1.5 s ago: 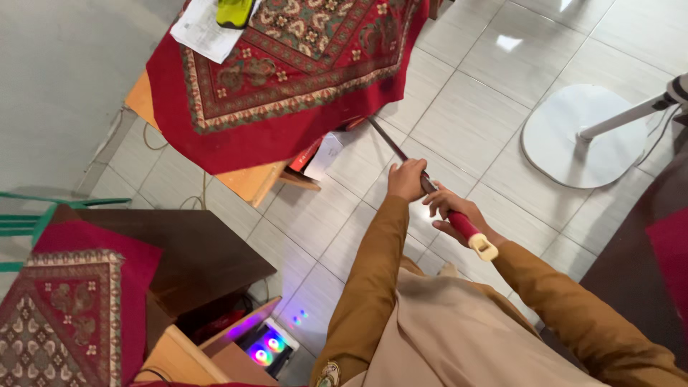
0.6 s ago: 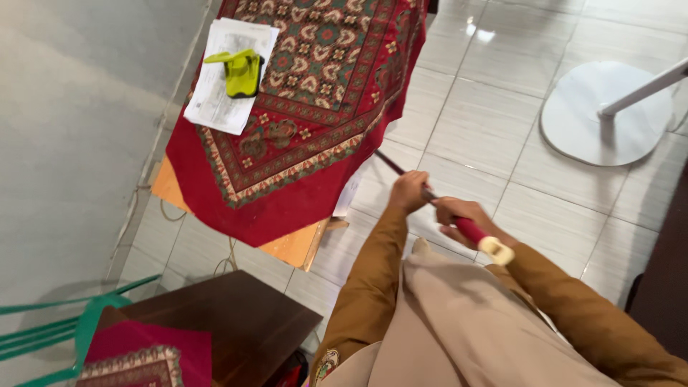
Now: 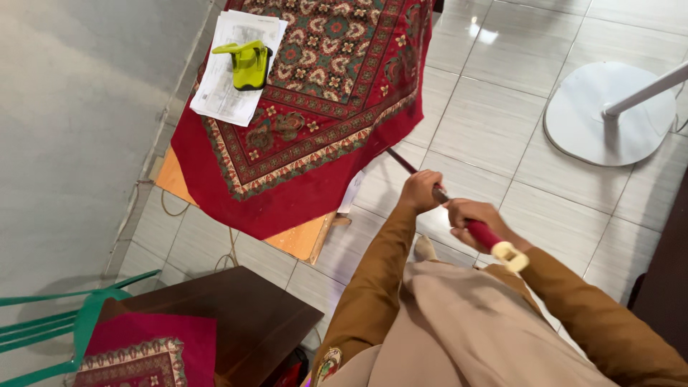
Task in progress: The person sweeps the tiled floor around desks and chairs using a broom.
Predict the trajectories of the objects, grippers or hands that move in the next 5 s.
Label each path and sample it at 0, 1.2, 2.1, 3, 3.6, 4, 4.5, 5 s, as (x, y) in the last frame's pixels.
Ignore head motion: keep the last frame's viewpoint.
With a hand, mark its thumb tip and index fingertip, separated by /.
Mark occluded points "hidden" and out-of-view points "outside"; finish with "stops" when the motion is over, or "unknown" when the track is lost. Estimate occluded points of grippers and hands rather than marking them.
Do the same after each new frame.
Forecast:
broom with red grip: (439, 193) (547, 288) (529, 332) (536, 331) (568, 328) (584, 317) (624, 334) (529, 340)
left hand: (445, 191)/(437, 187) (533, 272)/(533, 260) (516, 305)/(508, 299) (519, 307)/(518, 300) (541, 301)/(546, 294) (557, 296)/(564, 282) (600, 308)/(595, 299) (511, 311)/(502, 308)
right hand: (451, 230)/(467, 228) (599, 371)/(620, 373) outside outside outside outside outside outside

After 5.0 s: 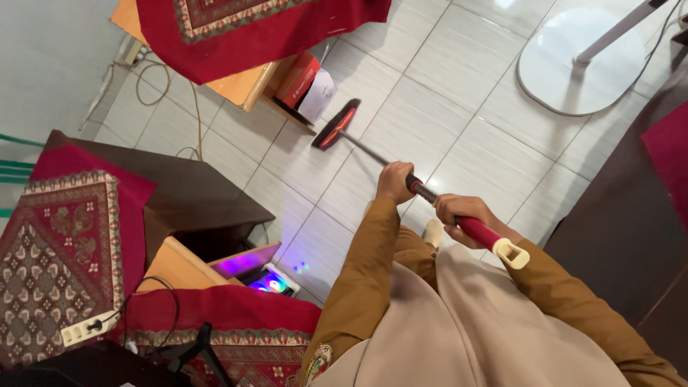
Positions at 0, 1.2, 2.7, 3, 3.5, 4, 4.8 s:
broom with red grip: (414, 184) (399, 188) (216, 168) (199, 173) (179, 135) (165, 101) (43, 28)
left hand: (418, 183)/(409, 177) (407, 182)/(398, 179) (251, 162)/(245, 172) (240, 168)/(238, 174) (222, 139)/(222, 137) (207, 115)/(206, 113) (89, 48)/(87, 42)
right hand: (445, 225)/(457, 224) (428, 230)/(436, 228) (239, 198)/(241, 195) (214, 205)/(218, 201) (190, 165)/(187, 161) (157, 133)/(156, 127) (22, 67)/(22, 60)

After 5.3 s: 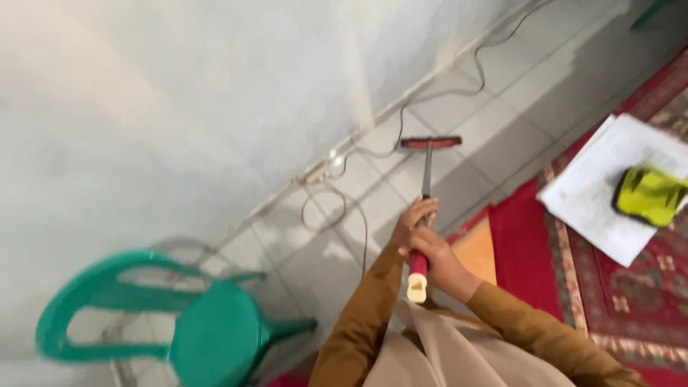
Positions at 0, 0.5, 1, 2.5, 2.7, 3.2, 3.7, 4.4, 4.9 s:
broom with red grip: (426, 196) (458, 128) (478, 67) outside outside outside outside outside outside
left hand: (432, 212)/(435, 206) (464, 152)/(465, 148) (477, 98)/(477, 96) outside outside outside outside outside outside
right hand: (400, 250)/(413, 245) (431, 176)/(443, 175) (424, 98)/(434, 98) outside outside outside outside outside outside

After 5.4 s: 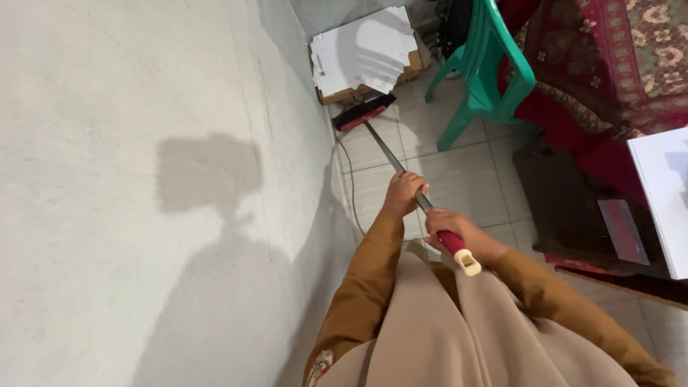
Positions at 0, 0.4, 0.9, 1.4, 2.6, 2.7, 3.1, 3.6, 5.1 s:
broom with red grip: (403, 173) (406, 171) (414, 171) (425, 173) (401, 177) (401, 176) (395, 185) (410, 184) (438, 172)
left hand: (426, 185)/(421, 188) (431, 184)/(423, 187) (438, 185)/(428, 189) (446, 187)/(440, 190) (417, 189)/(413, 192) (418, 192)/(415, 196) (414, 195)/(410, 199) (424, 203)/(421, 205) (452, 190)/(446, 189)
right hand: (425, 242)/(437, 238) (426, 236)/(436, 233) (432, 241)/(440, 237) (439, 244)/(450, 241) (419, 253)/(428, 248) (422, 249)/(430, 244) (421, 268)/(430, 262) (433, 270)/(441, 262) (455, 247)/(463, 242)

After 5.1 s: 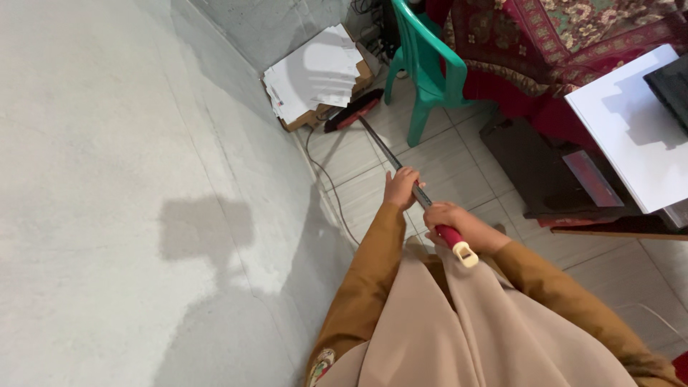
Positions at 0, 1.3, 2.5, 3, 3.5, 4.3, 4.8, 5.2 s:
broom with red grip: (401, 170) (387, 187) (432, 233) (443, 230) (421, 244) (561, 325) (539, 271) (538, 254)
left hand: (424, 183)/(417, 183) (412, 197)/(407, 200) (447, 241)/(443, 241) (458, 236)/(453, 237) (439, 247)/(435, 249) (554, 298)/(540, 296) (540, 277)/(534, 277) (530, 259)/(523, 243)
right hand: (429, 238)/(434, 232) (424, 261)/(433, 256) (481, 324)/(492, 323) (483, 321)/(496, 319) (477, 331)/(489, 328) outside outside (561, 341)/(576, 347)

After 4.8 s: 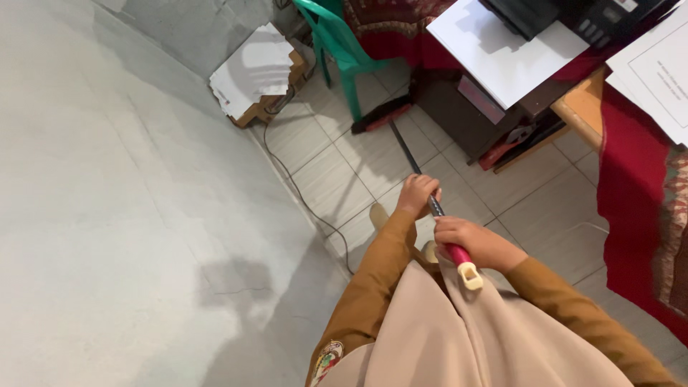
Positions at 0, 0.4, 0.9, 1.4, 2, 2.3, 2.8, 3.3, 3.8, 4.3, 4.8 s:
broom with red grip: (419, 175) (424, 165) (419, 171) (392, 142) (353, 116) (357, 109) (354, 99) (357, 109) (359, 125) (368, 116) (358, 111)
left hand: (439, 190)/(434, 191) (438, 182)/(430, 170) (430, 204)/(438, 195) (399, 172)/(408, 168) (365, 152)/(365, 147) (372, 151)/(369, 138) (363, 148)/(372, 127) (353, 150)/(357, 133) (362, 159)/(373, 134) (368, 155)/(376, 126) (379, 141)/(374, 136)
right hand: (436, 253)/(446, 250) (427, 219)/(438, 220) (426, 221)/(432, 226) (384, 186)/(392, 187) (328, 166)/(335, 168) (334, 154)/(339, 155) (338, 145)/(346, 144) (340, 153)/(345, 154) (338, 177)/(343, 173) (356, 170)/(359, 165) (347, 162)/(349, 158)

